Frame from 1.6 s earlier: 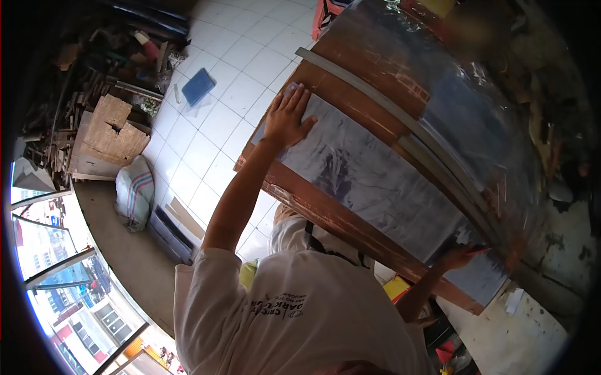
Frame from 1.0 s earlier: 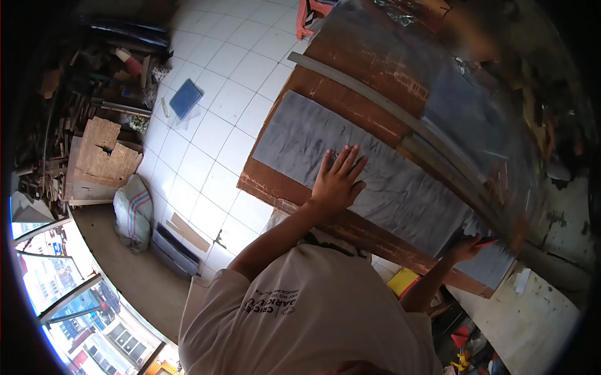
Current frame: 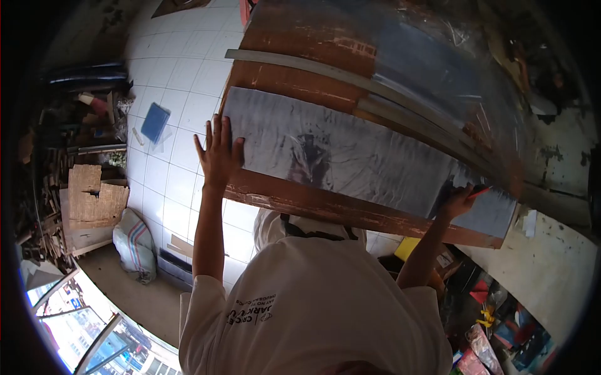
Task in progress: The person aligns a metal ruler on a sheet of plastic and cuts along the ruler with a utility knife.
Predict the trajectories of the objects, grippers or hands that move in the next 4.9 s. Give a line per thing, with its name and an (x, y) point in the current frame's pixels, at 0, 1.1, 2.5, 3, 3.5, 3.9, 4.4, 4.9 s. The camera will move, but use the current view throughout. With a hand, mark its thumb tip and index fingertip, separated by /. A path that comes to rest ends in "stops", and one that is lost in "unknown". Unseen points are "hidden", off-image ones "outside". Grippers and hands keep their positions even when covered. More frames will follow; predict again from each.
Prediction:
red utility knife: (480, 192) (470, 189) (436, 167) (434, 143) stops
long metal ruler: (383, 91) (383, 91) (383, 91) (387, 94) (374, 89) (379, 93) (355, 152) (346, 154)
left hand: (239, 138)/(223, 119) (408, 203)/(417, 181) (395, 148)/(396, 141) (396, 153)/(399, 147) (394, 152)/(396, 148) (387, 148)/(383, 138) (267, 149)/(276, 145) (267, 149)/(263, 155)
right hand: (471, 185)/(466, 184) (471, 187)/(465, 188) (447, 183)/(452, 168) (456, 140)/(457, 132) (466, 146)/(467, 135) (490, 157)/(493, 155) (472, 201)/(474, 195) (459, 202)/(465, 191)

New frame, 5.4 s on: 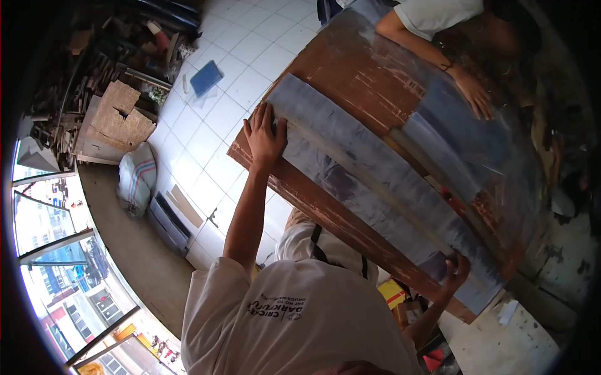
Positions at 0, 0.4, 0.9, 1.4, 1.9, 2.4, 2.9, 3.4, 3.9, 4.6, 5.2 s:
long metal ruler: (366, 178) (380, 187) (422, 231) (418, 237) (420, 238) (421, 237) (439, 245) (423, 236) (425, 236) (391, 201) (370, 184)
right hand: (448, 261)/(458, 255) (447, 258)/(457, 252) (449, 263)/(462, 261) (460, 269)/(469, 272) (460, 272)/(471, 281) (461, 270)/(472, 278) stops

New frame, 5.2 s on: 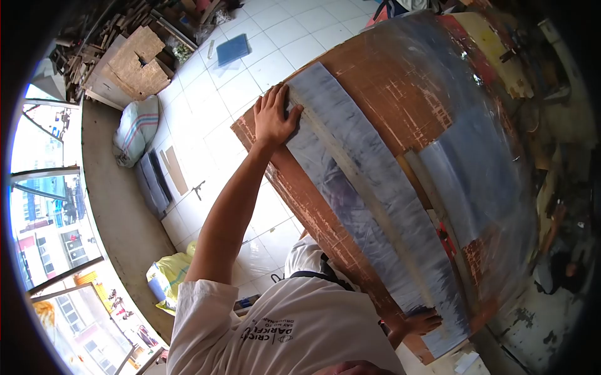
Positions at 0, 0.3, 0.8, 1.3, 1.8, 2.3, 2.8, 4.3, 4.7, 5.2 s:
long metal ruler: (370, 202) (371, 199) (371, 200) (370, 199) (370, 199) (368, 197) (368, 198) (368, 197) (374, 210) (380, 220)

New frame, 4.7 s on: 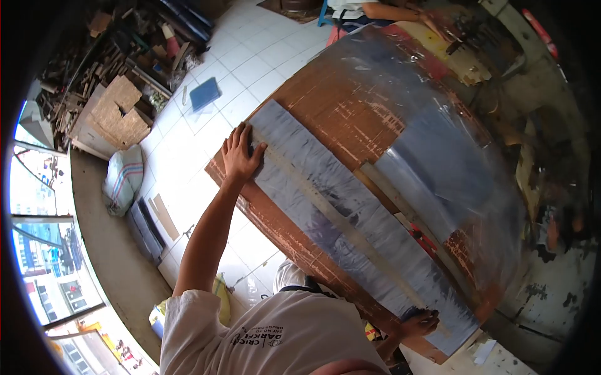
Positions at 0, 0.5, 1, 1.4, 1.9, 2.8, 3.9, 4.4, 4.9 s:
long metal ruler: (342, 224) (349, 232) (342, 224) (342, 224) (341, 224) (389, 276) stops
right hand: (432, 312)/(439, 313) (431, 312)/(438, 312) (424, 303)/(431, 302) (420, 301)/(428, 300) (432, 311)/(436, 315) (432, 315)/(440, 321) (431, 312)/(439, 316) stops

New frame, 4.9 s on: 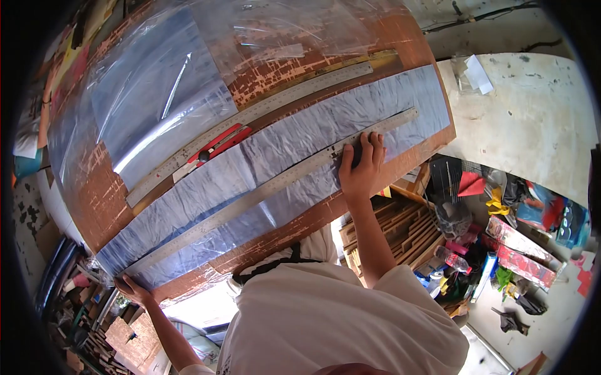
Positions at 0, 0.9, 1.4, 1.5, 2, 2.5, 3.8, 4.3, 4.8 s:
long metal ruler: (268, 188) (267, 189) (267, 189) (266, 189) (266, 190) (265, 190) (227, 209) (220, 213) (214, 216)

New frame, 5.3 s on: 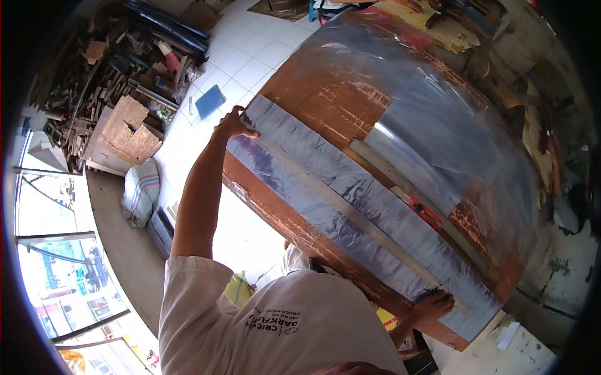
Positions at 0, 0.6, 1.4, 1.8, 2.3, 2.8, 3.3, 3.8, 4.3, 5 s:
long metal ruler: (355, 217) (355, 215) (357, 217) (357, 217) (356, 216) (356, 215) (356, 215) (355, 214) (355, 216) (327, 196)
left hand: (255, 137)/(242, 110) (255, 138)/(243, 109) (255, 139)/(241, 113) (256, 138)/(247, 127) (262, 142)/(250, 133) (277, 158)/(252, 139) (279, 158)/(252, 137) (278, 158)/(254, 136) (277, 158)/(252, 132) (278, 158)/(245, 128)
right hand: (445, 292)/(453, 296) (445, 291)/(453, 296) (446, 292)/(452, 296) (446, 292)/(452, 296) (445, 291)/(453, 296) (446, 292)/(451, 296) (445, 291)/(453, 295) (446, 291)/(454, 296) (449, 232)/(463, 226) (417, 215)/(421, 200)

